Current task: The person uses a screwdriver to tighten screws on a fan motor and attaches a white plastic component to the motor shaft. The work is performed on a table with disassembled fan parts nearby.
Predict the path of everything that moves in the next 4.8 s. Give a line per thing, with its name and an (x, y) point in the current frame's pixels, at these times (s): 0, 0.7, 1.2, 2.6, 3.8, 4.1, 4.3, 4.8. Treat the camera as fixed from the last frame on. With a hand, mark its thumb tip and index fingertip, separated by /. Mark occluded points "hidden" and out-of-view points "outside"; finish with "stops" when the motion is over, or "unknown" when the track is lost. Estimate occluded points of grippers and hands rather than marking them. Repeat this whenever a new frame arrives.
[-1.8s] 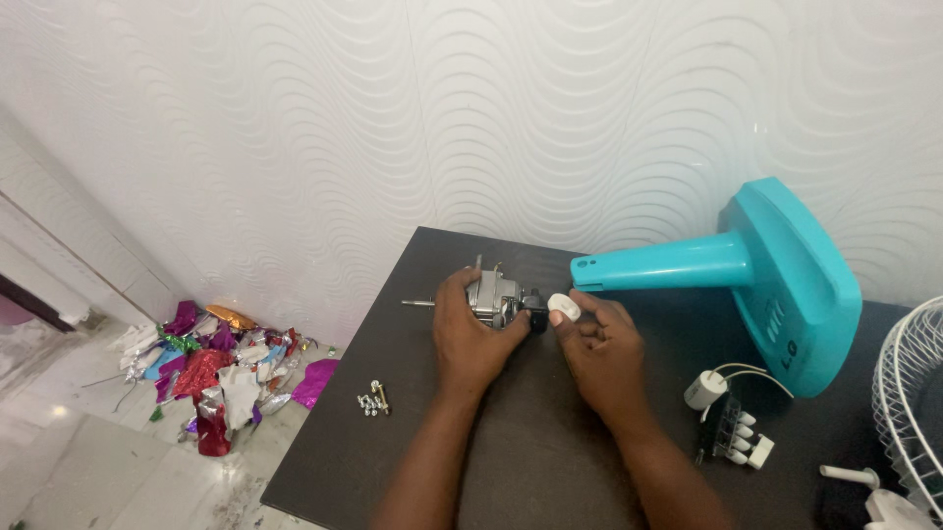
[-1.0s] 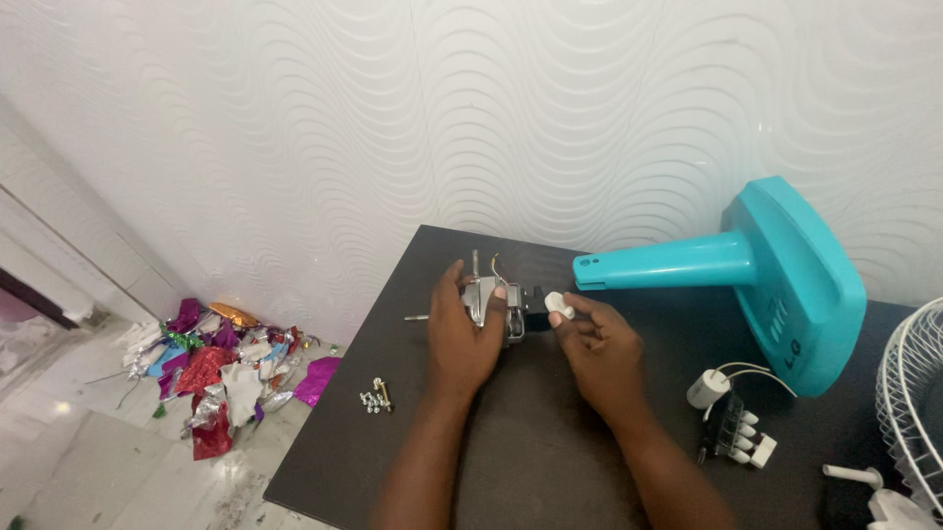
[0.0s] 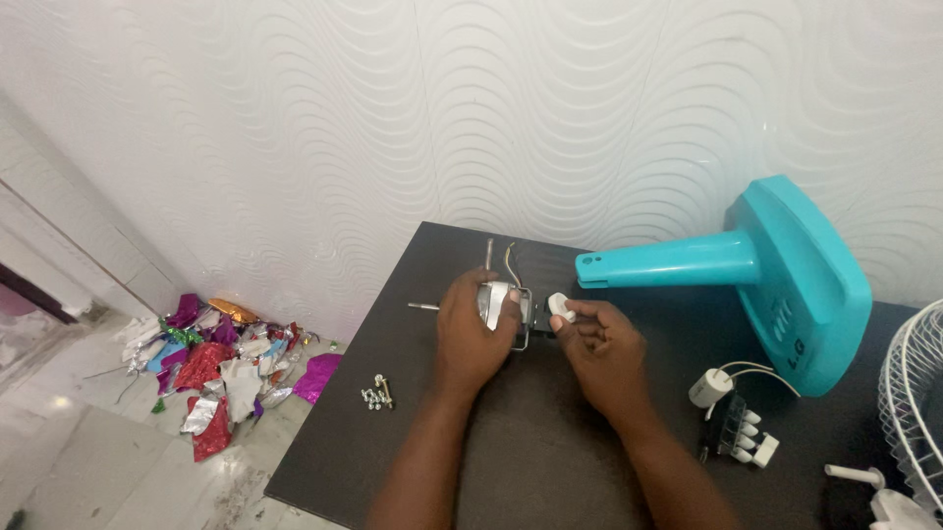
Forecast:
grey metal fan motor: (502, 306) (503, 300) (499, 298) (506, 290) stops
round white plastic component: (561, 306) (563, 302) (558, 302) (527, 321) (529, 320) (527, 320) stops
left hand: (513, 294)/(491, 274) (505, 312)/(482, 252) (510, 289)/(481, 259) (508, 281)/(488, 248) (517, 306)/(495, 246) (505, 307)/(495, 247) stops
right hand: (556, 321)/(566, 304) (559, 318)/(569, 300) (554, 319)/(562, 298) (529, 348)/(532, 313) (535, 339)/(538, 304) (544, 333)/(543, 298) (542, 333)/(545, 296) (546, 333)/(552, 290)

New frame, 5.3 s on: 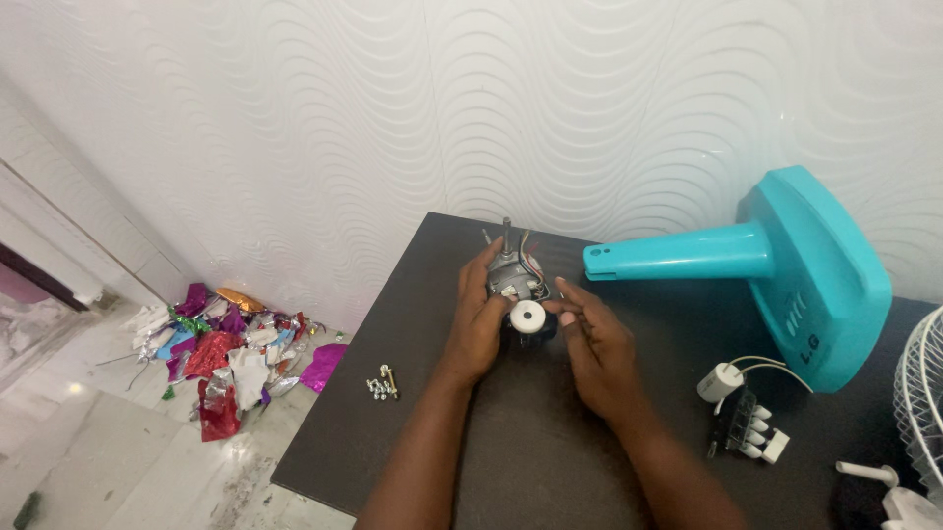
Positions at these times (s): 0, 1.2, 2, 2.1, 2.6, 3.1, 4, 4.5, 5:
left hand: (505, 299)/(498, 239) (502, 300)/(493, 248) (464, 316)/(466, 284) (448, 318)/(453, 289) (371, 340)/(371, 330) (378, 356)/(379, 354) (383, 358)/(377, 360) (380, 364)/(378, 359) (382, 354)/(382, 356)
right hand: (559, 314)/(560, 276) (548, 324)/(555, 282) (549, 322)/(552, 292) (548, 322)/(551, 294) (547, 321)/(559, 294) (508, 357)/(512, 337) stops

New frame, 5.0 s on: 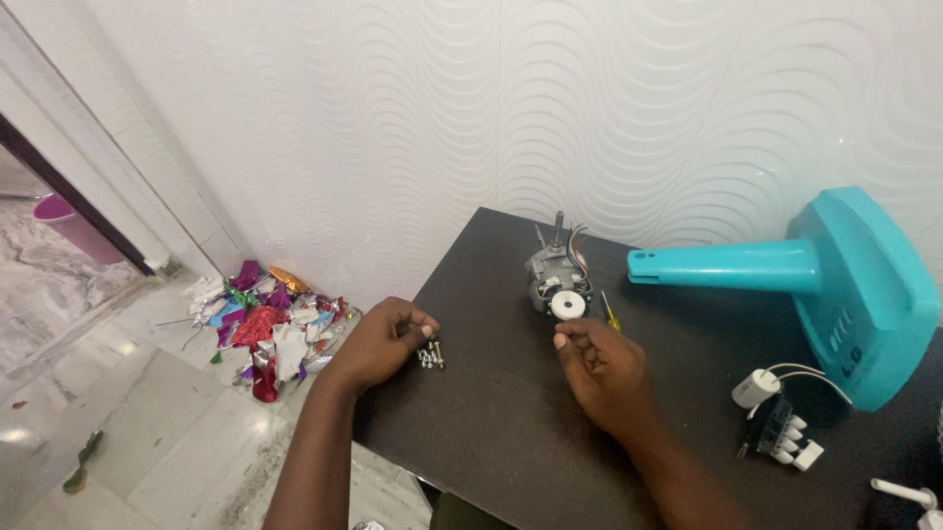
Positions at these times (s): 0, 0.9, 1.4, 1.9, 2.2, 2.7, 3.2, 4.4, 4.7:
small metal screw: (432, 337) (546, 342) (545, 339) (564, 332) (567, 330) hidden hidden hidden hidden
left hand: (430, 331)/(430, 333) (539, 345)/(540, 343) (539, 335)/(546, 332) (559, 327)/(569, 322) (562, 326)/(571, 319) (557, 322)/(560, 318) (561, 318)/(566, 311) (574, 325)/(566, 288) (586, 350)/(564, 296)
right hand: (559, 342)/(561, 331) (559, 343)/(560, 331) (551, 351)/(557, 333) (567, 338)/(579, 328) (567, 338)/(579, 323) (568, 332)/(579, 319) (569, 329)/(581, 313) (594, 312)/(601, 302) (594, 312)/(601, 305)

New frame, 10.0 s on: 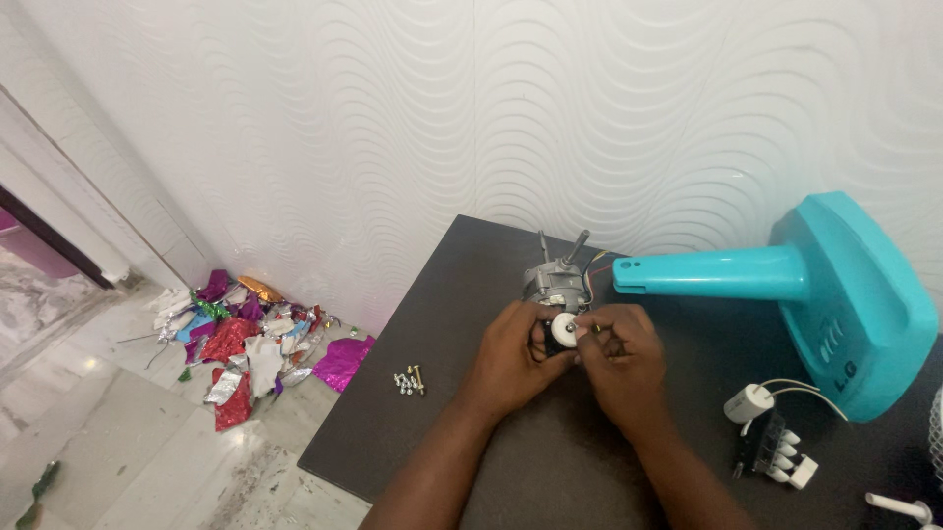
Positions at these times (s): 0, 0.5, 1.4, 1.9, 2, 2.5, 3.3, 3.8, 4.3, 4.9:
yellow-handled screwdriver: hidden hidden hidden hidden hidden hidden hidden (596, 339) (606, 333) (647, 304)
small metal screw: (570, 327) hidden hidden (568, 327) (568, 327) (570, 328) (560, 319) (555, 318) stops
left hand: (573, 357)/(555, 319) (573, 355)/(556, 318) (571, 358)/(555, 319) (573, 356)/(556, 321) (573, 357)/(556, 321) (573, 358)/(555, 320) (572, 342)/(548, 312) (564, 342)/(548, 312) (576, 350)/(543, 306) (573, 354)/(540, 301)
right hand: (581, 332)/(580, 320) (572, 332)/(580, 326) (576, 330)/(581, 323) (574, 335)/(580, 328) (575, 334)/(580, 328) (577, 335)/(579, 325) (596, 332)/(595, 319) (596, 346)/(604, 322) (626, 326)/(604, 308) (618, 306)/(617, 308)

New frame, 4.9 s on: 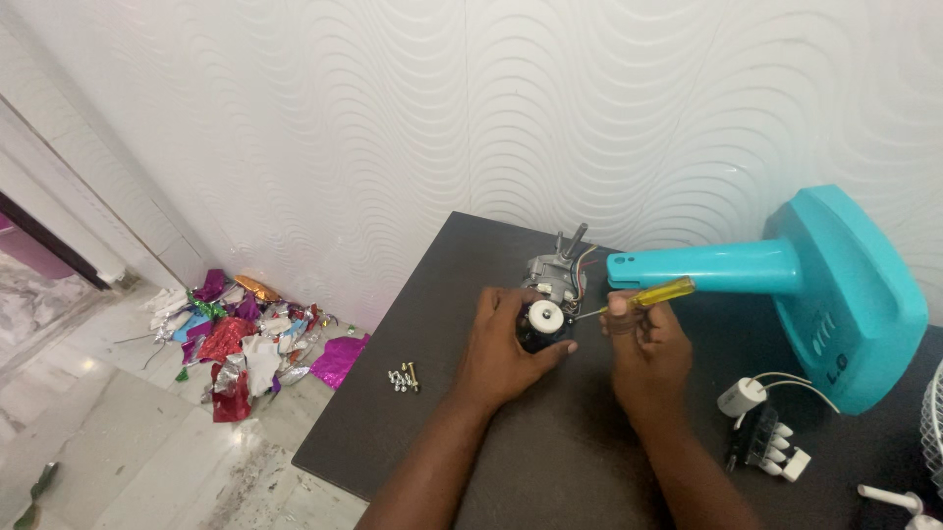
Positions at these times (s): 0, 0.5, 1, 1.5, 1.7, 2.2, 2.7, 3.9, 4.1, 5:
grey metal fan motor: (553, 287) (560, 290) (565, 292) (566, 294) (566, 294) (567, 294) (563, 294) (538, 277) (552, 283) (534, 274)
round white plastic component: (545, 317) (543, 316) (565, 330) (566, 333) (565, 338) (564, 332) (543, 315) (513, 293) (529, 305) (511, 296)
yellow-handled screwdriver: (642, 299) (626, 307) (631, 306) (617, 301) (610, 307) (633, 310) (622, 311) (608, 331) (593, 331) (574, 333)
small metal screw: (547, 314) (545, 313) (567, 327) (567, 332) (567, 335) (566, 331) (544, 312) (516, 293) (533, 306) (514, 298)
left hand: (569, 349)/(536, 297) (561, 351)/(545, 295) (577, 362)/(560, 312) (576, 366)/(563, 312) (576, 367)/(563, 316) (576, 364)/(560, 312) (562, 349)/(536, 289) (528, 318)/(504, 275) (526, 327)/(519, 279) (523, 310)/(503, 266)
right hand: (614, 302)/(613, 304) (599, 312)/(596, 298) (603, 313)/(601, 300) (599, 312)/(591, 288) (584, 318)/(588, 309) (601, 310)/(596, 309) (595, 313)/(590, 307) (587, 326)/(581, 306) (574, 327)/(586, 316) (563, 338)/(573, 320)

